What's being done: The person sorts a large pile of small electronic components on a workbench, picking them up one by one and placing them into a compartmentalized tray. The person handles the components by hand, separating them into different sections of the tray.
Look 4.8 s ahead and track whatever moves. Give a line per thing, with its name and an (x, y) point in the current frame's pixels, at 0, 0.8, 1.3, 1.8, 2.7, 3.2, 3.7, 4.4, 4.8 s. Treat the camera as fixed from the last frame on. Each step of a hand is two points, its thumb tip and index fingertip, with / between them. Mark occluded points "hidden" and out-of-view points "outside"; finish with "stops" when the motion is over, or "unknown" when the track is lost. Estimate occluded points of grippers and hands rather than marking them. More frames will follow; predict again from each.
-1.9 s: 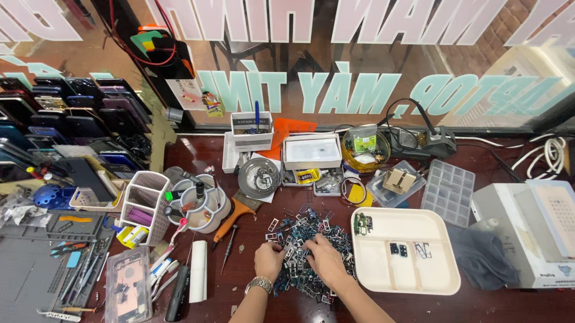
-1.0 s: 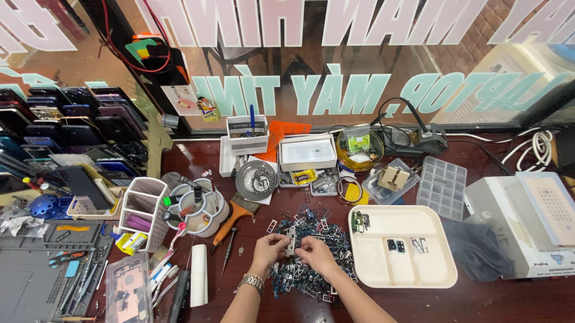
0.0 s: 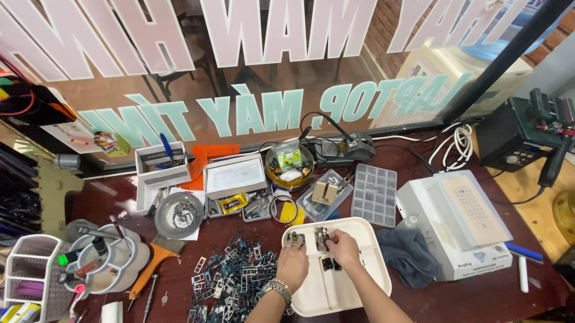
silver metal shield plate: (322, 239) (321, 234) (328, 232) (350, 233) (358, 232) stops
left hand: (305, 258)/(305, 249) (318, 251)/(308, 236) (324, 255)/(320, 241) (338, 233)/(336, 229) (279, 254)/(283, 248) (226, 279)/(228, 274) (236, 294)/(226, 286) (233, 288)/(230, 286) (237, 278)/(239, 270)
right hand: (328, 242)/(330, 239) (325, 245)/(329, 235) (329, 247)/(322, 235) (355, 246)/(351, 232) (293, 256)/(290, 251) (247, 288)/(249, 267) (253, 280)/(256, 265) (243, 293)/(247, 266) (246, 276)/(247, 264)

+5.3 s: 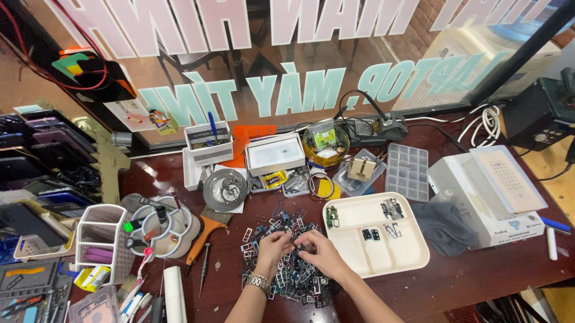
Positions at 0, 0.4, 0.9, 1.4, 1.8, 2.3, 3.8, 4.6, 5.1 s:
black phone bracket: (295, 244) (335, 231) (385, 208) (385, 204) (390, 208) stops
left hand: (289, 232)/(292, 235) (328, 227)/(330, 226) (373, 216)/(373, 211) (377, 216)/(378, 212) (346, 215)/(344, 214) (296, 234)/(295, 228) (289, 249)/(289, 243) (289, 243)/(288, 240) (296, 245)/(291, 239)
right hand: (300, 252)/(299, 243) (338, 234)/(337, 232) (386, 211)/(388, 210) (382, 211)/(385, 208) (349, 218)/(349, 216) (303, 239)/(302, 228) (304, 252)/(305, 241) (307, 245)/(305, 239) (314, 247)/(315, 240)

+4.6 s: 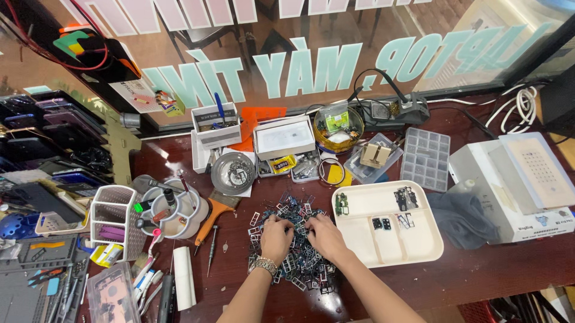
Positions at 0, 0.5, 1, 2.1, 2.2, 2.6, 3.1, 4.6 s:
silver SIM card tray: hidden hidden hidden (319, 230) (318, 228) (330, 221) (408, 221) (405, 218)
left hand: (292, 231)/(291, 228) (300, 233)/(295, 227) (290, 225)/(287, 224) (299, 228)/(297, 226) (302, 225)/(299, 220) (329, 223)/(328, 223) (394, 225)/(393, 221) (397, 232)/(394, 219)
right hand: (310, 234)/(309, 228) (318, 237)/(319, 229) (306, 241)/(311, 229) (321, 233)/(323, 234) (322, 231)/(321, 230) (334, 226)/(332, 224) (409, 226)/(411, 224) (406, 224)/(414, 219)

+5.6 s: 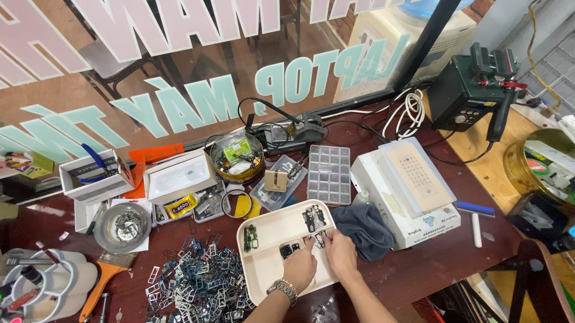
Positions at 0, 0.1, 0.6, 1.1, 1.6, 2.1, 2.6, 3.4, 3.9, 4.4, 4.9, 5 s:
pale pink SIM card tray: hidden hidden hidden hidden hidden hidden hidden hidden hidden (213, 277) (227, 269) (229, 269)
left hand: (312, 257)/(312, 239) (314, 258)/(315, 240) (316, 263)/(313, 238) (311, 260)/(307, 240) (309, 261)/(307, 246) (280, 261)/(283, 253) (186, 280)/(188, 275) (186, 295)/(188, 294) (185, 297)/(184, 295) (189, 292)/(181, 290) (195, 270)/(195, 265) (201, 268)/(198, 262)
right hand: (326, 238)/(330, 239) (329, 236)/(334, 238) (328, 240)/(333, 240) (326, 242)/(334, 241) (315, 249)/(322, 249) (287, 240)/(293, 244) (217, 281)/(218, 278) (192, 297)/(194, 292) (197, 298)/(203, 291) (215, 280)/(214, 275) (234, 262)/(235, 260) (236, 264)/(236, 261)

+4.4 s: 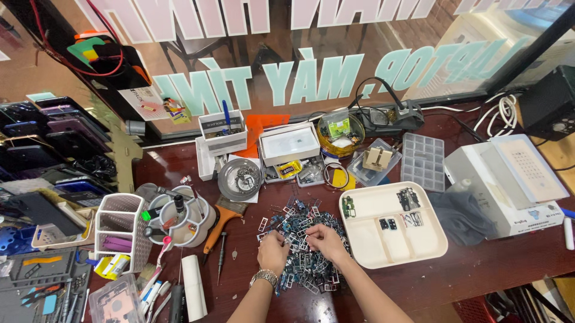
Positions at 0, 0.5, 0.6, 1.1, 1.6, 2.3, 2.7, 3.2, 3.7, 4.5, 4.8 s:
pale pink SIM card tray: (310, 235) (323, 230) (325, 231) (318, 227) (351, 219) (410, 216) stops
left hand: (289, 244)/(282, 241) (299, 225)/(298, 221) (303, 224)/(299, 219) (300, 219)/(300, 221) (346, 222)/(344, 222) (398, 231)/(398, 224) (402, 227)/(403, 219) (401, 236)/(398, 219) (403, 234)/(400, 217) (310, 223)/(309, 221) (307, 232)/(307, 231)
right hand: (308, 239)/(307, 235) (327, 226)/(326, 225) (329, 228)/(327, 226) (322, 224)/(320, 223) (352, 215)/(351, 210) (410, 222)/(413, 218) (416, 218)/(416, 214) (412, 224)/(413, 222) (415, 221)/(419, 215) (331, 226)/(330, 222) (325, 242)/(324, 229)

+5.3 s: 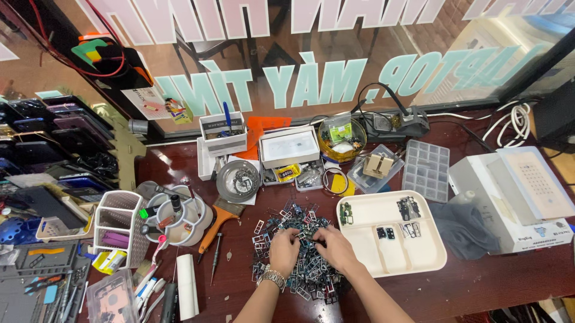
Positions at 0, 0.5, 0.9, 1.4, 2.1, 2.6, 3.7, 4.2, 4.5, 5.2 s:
small green circuit board: hidden hidden (306, 231) (308, 236) (321, 234) (343, 216) stops
left hand: (297, 239)/(297, 232) (298, 240)/(300, 236) (304, 232)/(304, 231) (302, 230)/(303, 232) (319, 233)/(319, 233) (339, 223)/(340, 221) (329, 228)/(328, 227) (292, 244)/(292, 241) (297, 251)/(297, 244) (311, 241)/(313, 241)
right hand: (318, 246)/(318, 238) (310, 240)/(312, 232) (309, 239)/(310, 235) (314, 239)/(314, 236) (326, 235)/(324, 233) (345, 218)/(350, 213) (351, 231)/(348, 230) (311, 262)/(310, 243) (314, 247)/(316, 240) (321, 243)/(320, 228)

